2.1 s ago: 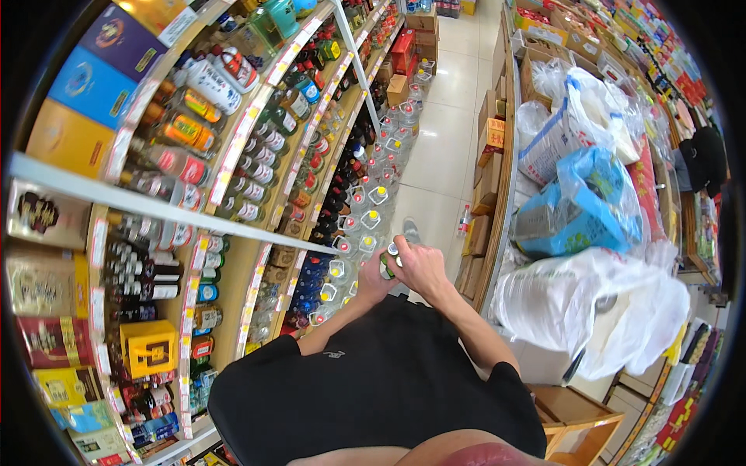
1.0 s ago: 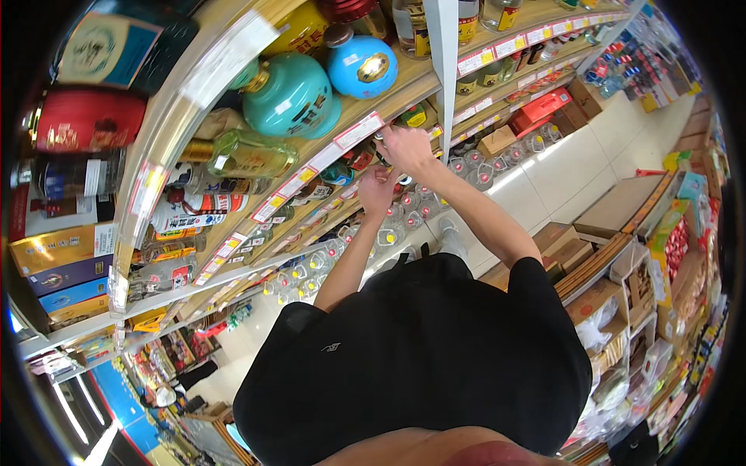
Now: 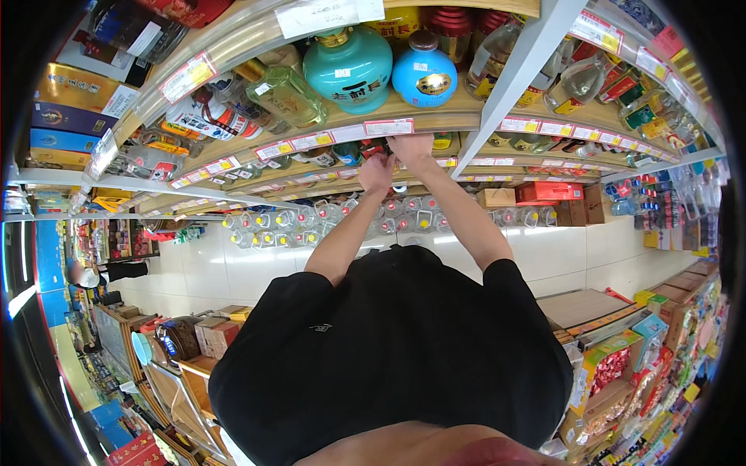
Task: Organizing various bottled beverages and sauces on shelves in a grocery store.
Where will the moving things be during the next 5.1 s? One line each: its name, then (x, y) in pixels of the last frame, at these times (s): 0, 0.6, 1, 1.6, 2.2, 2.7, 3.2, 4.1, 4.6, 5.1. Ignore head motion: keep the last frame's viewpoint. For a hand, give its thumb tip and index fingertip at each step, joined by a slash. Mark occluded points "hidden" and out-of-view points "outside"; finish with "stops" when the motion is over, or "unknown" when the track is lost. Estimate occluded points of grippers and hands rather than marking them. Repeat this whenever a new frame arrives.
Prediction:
left hand: (393, 156)/(385, 161) (396, 157)/(389, 165) (382, 193)/(376, 194) (313, 302)/(312, 307) (288, 292)/(293, 292) (290, 323)/(297, 322) (242, 329)/(250, 329) (186, 295)/(190, 296) (130, 212)/(131, 209) (143, 188)/(143, 184)
right hand: (388, 129)/(394, 124) (393, 144)/(414, 130) (429, 239)/(441, 228) (439, 282)/(441, 284) (426, 218)/(427, 220) (274, 232)/(278, 233) (208, 242)/(211, 237) (134, 197)/(137, 188) (141, 191)/(143, 185) (135, 195)/(136, 190)

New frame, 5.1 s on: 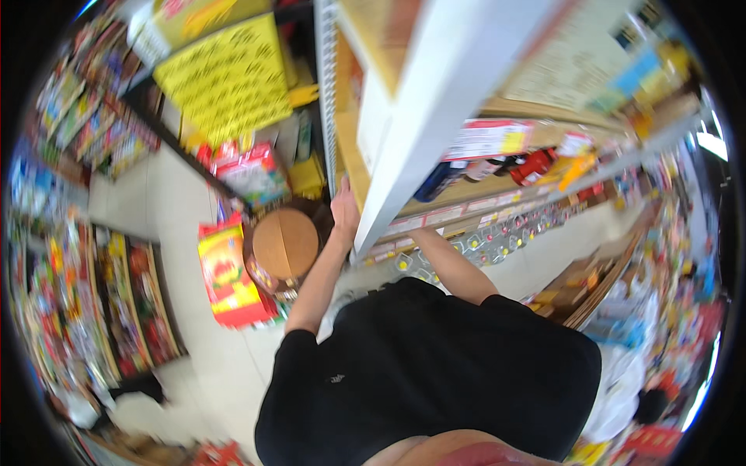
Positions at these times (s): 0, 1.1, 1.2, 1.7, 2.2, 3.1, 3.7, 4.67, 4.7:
pair of small blue-capped bottles: hidden (328, 197) (321, 200) (288, 267) (385, 306) (522, 237) (533, 227) (542, 190) (541, 190)
pair of small blue-capped bottles: hidden (409, 225) (419, 245) (430, 331) (466, 338) (545, 203) (542, 186) stops
left hand: (372, 190)/(363, 181) (339, 192)/(324, 181) (323, 191)/(308, 182) (288, 256)/(275, 248) (386, 305)/(383, 291) (521, 239)/(519, 228) (533, 225)/(533, 215) (549, 184)/(538, 176) (548, 183)/(538, 176)
right hand: (391, 195)/(393, 185) (403, 225)/(415, 219) (413, 239)/(429, 236) (436, 325)/(449, 326) (475, 335)/(482, 337) (544, 203)/(551, 198) (542, 170)/(541, 160) (534, 308)/(530, 310) (534, 314)/(529, 316)

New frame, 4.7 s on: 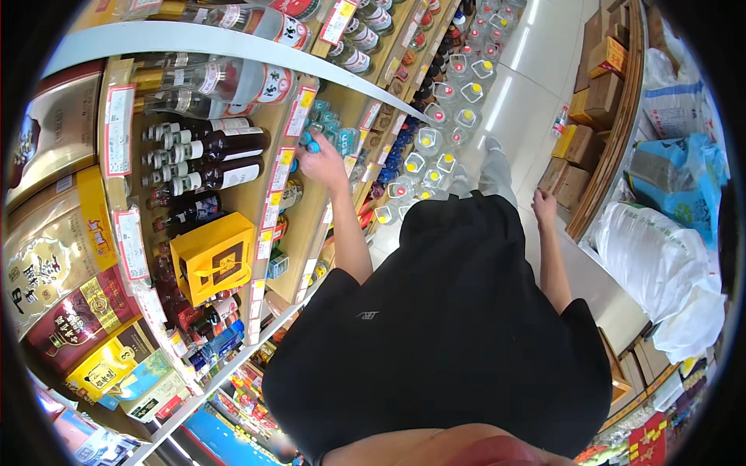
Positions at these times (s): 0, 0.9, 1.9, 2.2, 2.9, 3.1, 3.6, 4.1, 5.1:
pair of small blue-capped bottles: (323, 142) (335, 133) (336, 118) (336, 112) (343, 115) hidden hidden hidden hidden
small clear blue-capped bottle: hidden hidden (399, 148) (404, 153) (367, 120) (361, 117) (353, 122) (345, 131) (340, 125)
left hand: (316, 129)/(303, 137) (330, 121)/(306, 133) (354, 127)/(316, 128) (352, 116)/(317, 118) (347, 131)/(322, 129) (353, 147)/(344, 142) (352, 149)/(350, 142) (347, 156)/(343, 154) (348, 152)/(342, 140)
right hand: (532, 188)/(532, 188) (548, 173)/(547, 173) (392, 166)/(404, 134) (399, 172)/(410, 140) (362, 139)/(372, 103) (351, 132)/(363, 107) (349, 135)/(360, 108) (337, 152)/(351, 129) (342, 143)/(357, 102)

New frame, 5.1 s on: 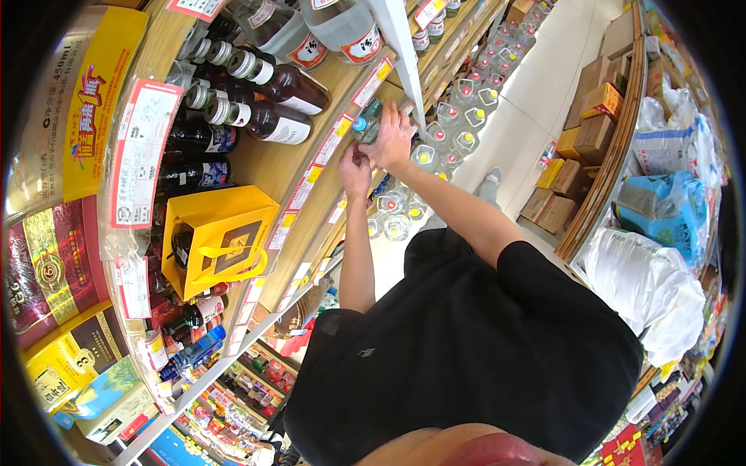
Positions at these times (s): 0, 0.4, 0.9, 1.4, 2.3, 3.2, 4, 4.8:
left hand: (363, 155)/(358, 141) (366, 150)/(365, 132) (373, 145)/(368, 129) (372, 157)/(365, 149) (374, 150)/(349, 148) (528, 53)/(520, 53) (553, 28)/(544, 26) outside
right hand: (365, 143)/(390, 103) (369, 138)/(385, 101) (372, 133)/(385, 102) (459, 181)/(464, 162) (551, 206)/(548, 207) (603, 153)/(605, 155) (616, 77)/(614, 82) (636, 39)/(635, 45)

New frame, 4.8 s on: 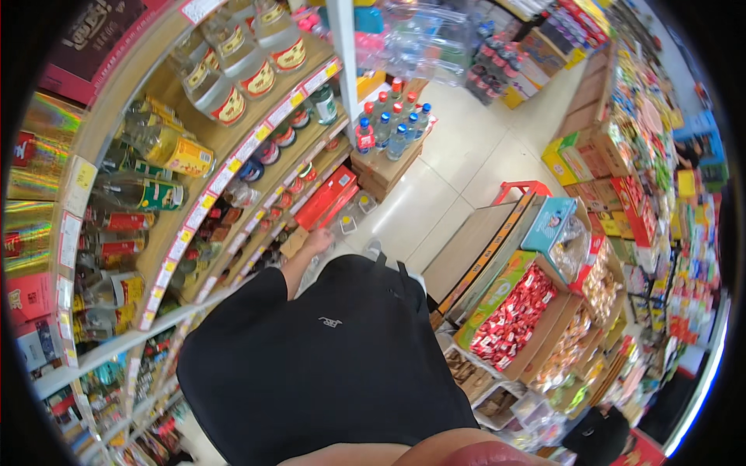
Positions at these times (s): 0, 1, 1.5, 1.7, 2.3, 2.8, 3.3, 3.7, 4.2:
left hand: (334, 238)/(330, 235) (378, 333)/(374, 331) (380, 347)/(383, 350) (364, 361)/(366, 363) (368, 361)/(369, 359) (298, 407)/(301, 403) (272, 422)/(278, 418) (239, 441)/(243, 438) (236, 441)/(239, 440)
right hand: (443, 311)/(441, 315) (423, 186)/(426, 189) (369, 244)/(371, 242) (354, 246)/(358, 244) (279, 289)/(284, 288) (231, 354)/(234, 352) (224, 354)/(228, 347) (209, 377)/(210, 371) (173, 407)/(174, 403)

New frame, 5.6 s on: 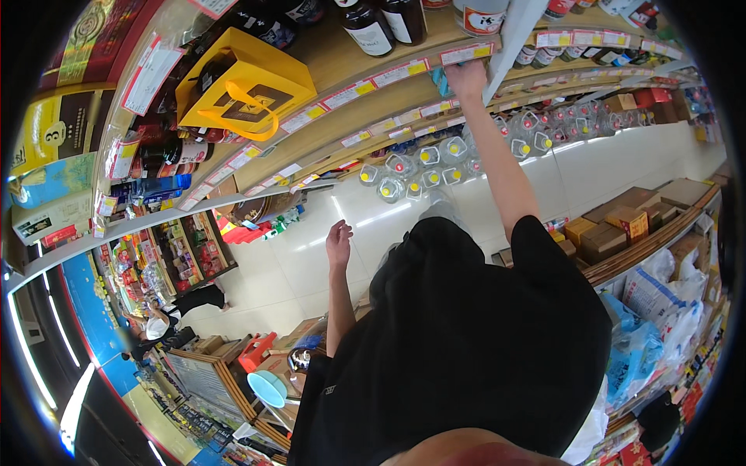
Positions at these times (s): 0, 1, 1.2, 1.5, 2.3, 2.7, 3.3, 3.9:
pair of small blue-capped bottles: (443, 79) (277, 187) (258, 169) (259, 139) (250, 145) (258, 140) (266, 134) hidden
left hand: (345, 224)/(345, 220) (292, 225)/(295, 220) (257, 220)/(261, 214) (228, 198)/(229, 192) (241, 170)/(234, 160) (240, 167)/(233, 160) (237, 170)/(230, 167) (347, 222)/(350, 219)
right hand: (444, 57)/(458, 61) (258, 185)/(263, 177) (235, 171)/(243, 161) (229, 151)/(239, 132) (235, 164)/(237, 146) (254, 158)/(256, 148) (278, 144)/(278, 133) (336, 159)/(336, 152)

